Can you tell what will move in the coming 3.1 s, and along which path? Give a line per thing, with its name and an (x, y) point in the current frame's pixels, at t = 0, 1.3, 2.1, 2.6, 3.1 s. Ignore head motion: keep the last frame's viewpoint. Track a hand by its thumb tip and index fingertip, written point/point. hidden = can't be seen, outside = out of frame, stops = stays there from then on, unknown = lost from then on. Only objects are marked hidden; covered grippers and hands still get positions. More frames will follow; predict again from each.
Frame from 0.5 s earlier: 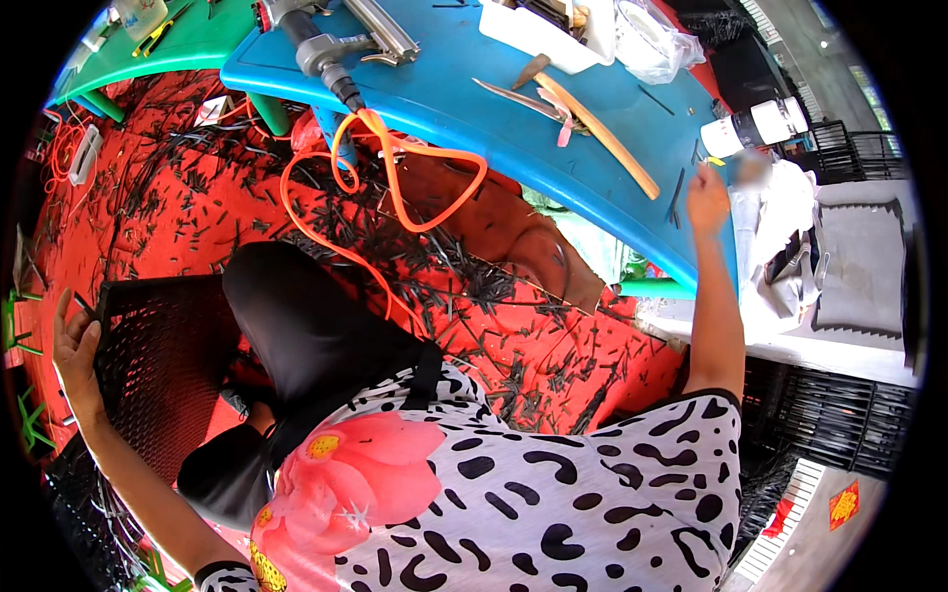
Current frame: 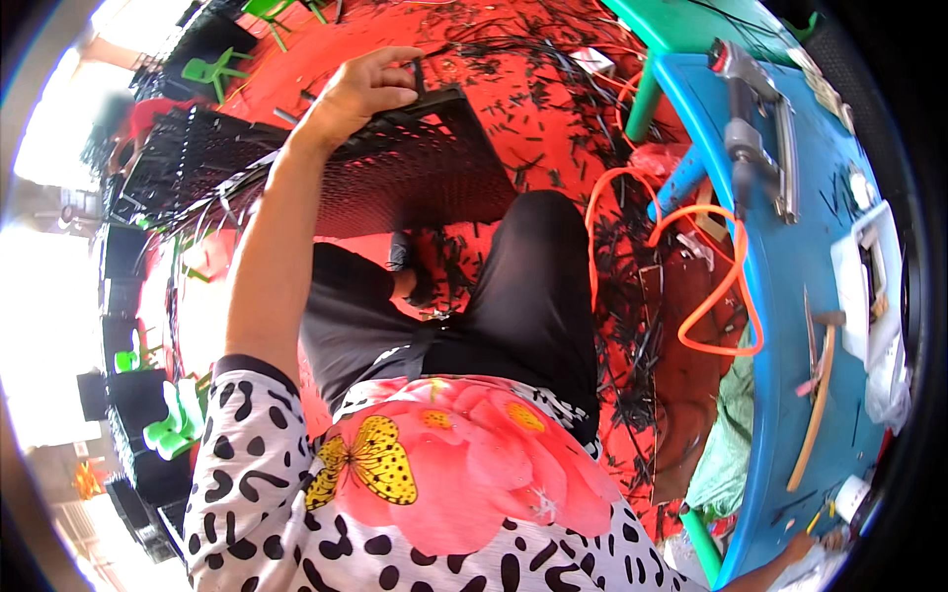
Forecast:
yellow-handled cutting pliers: (810, 525) (462, 63) (387, 110) (531, 89) (516, 119)
left hand: (409, 92)/(422, 50) (442, 109)/(452, 55) (423, 97)/(427, 74) (423, 102)/(419, 53) (411, 117)/(423, 50)
right hand: (803, 532)/(805, 538) (511, 145)/(503, 122) (398, 192)/(427, 68) (546, 146)/(544, 67) (565, 157)/(556, 90)

